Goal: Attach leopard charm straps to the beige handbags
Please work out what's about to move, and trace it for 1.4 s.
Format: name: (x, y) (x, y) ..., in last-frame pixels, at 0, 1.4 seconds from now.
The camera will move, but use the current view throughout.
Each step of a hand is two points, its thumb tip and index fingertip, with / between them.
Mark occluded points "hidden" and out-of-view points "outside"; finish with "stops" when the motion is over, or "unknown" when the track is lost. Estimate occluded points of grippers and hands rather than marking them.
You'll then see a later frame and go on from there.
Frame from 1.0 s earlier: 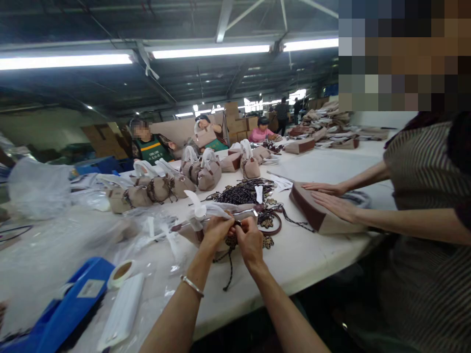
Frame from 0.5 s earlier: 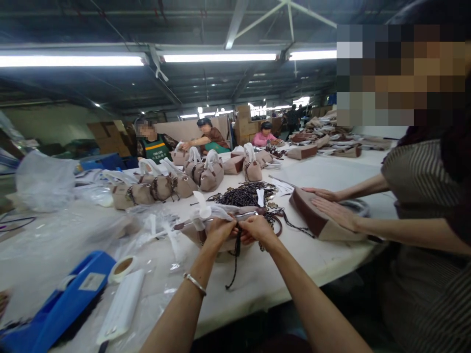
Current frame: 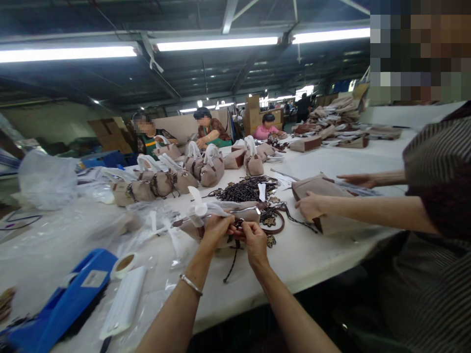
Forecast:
beige handbag with white-wrapped handles: (219, 221) (221, 232)
leopard charm strap with dark cord: (238, 234) (254, 249)
left hand: (236, 219)/(235, 218) (227, 231)/(228, 232)
right hand: (244, 222)/(243, 228) (251, 229)/(252, 237)

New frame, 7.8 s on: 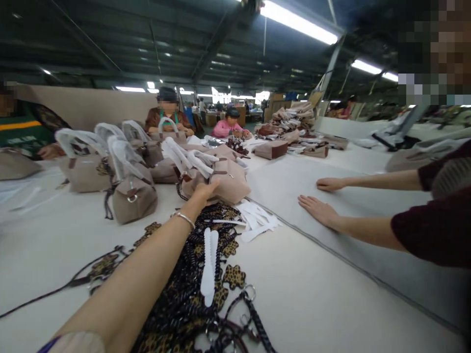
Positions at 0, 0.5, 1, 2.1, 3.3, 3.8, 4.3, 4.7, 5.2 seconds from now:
beige handbag with white-wrapped handles: (225, 179) (228, 187) outside outside hidden hidden hidden hidden hidden

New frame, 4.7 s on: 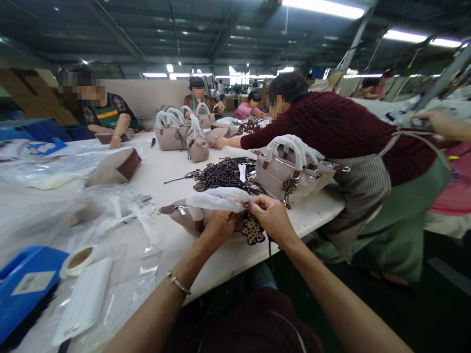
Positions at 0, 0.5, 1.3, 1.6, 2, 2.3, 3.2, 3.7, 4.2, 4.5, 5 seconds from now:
beige handbag with white-wrapped handles: (211, 214) (211, 215) (222, 207) (216, 213) (213, 219) (213, 221) (217, 224) (217, 224) (192, 215) (201, 204) (194, 210)
leopard charm strap with dark cord: (252, 228) (245, 227) (235, 221) (232, 236) (206, 238) (202, 236) (205, 241) (205, 242) (176, 235) (187, 199) (180, 214)
white wrapping strip: hidden hidden hidden hidden hidden hidden hidden hidden (139, 224) (138, 232) (143, 234)
left hand: (241, 211)/(246, 213) (242, 206)/(241, 211) (233, 204)/(228, 199) (228, 218)/(222, 212) (205, 213)/(202, 201) (206, 218)/(205, 216) (191, 225)/(193, 221) (148, 228)/(130, 227) (152, 224)/(148, 225) (141, 231)/(149, 233) (146, 233)/(156, 231)
right hand: (249, 205)/(252, 214) (247, 207)/(244, 208) (266, 212)/(270, 198) (240, 227)/(245, 212) (223, 226)/(221, 225) (227, 245)/(227, 237) (250, 217)/(251, 215) (249, 221)/(250, 213) (212, 229)/(208, 227) (206, 224)/(208, 228) (199, 264)/(203, 265)

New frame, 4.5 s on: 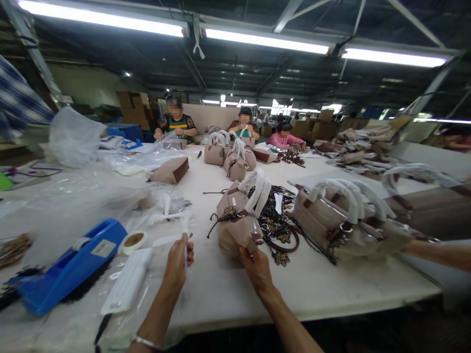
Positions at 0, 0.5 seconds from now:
leopard charm strap with dark cord: (227, 215) (222, 229)
right hand: (241, 247)/(240, 252) (233, 290)/(234, 293)

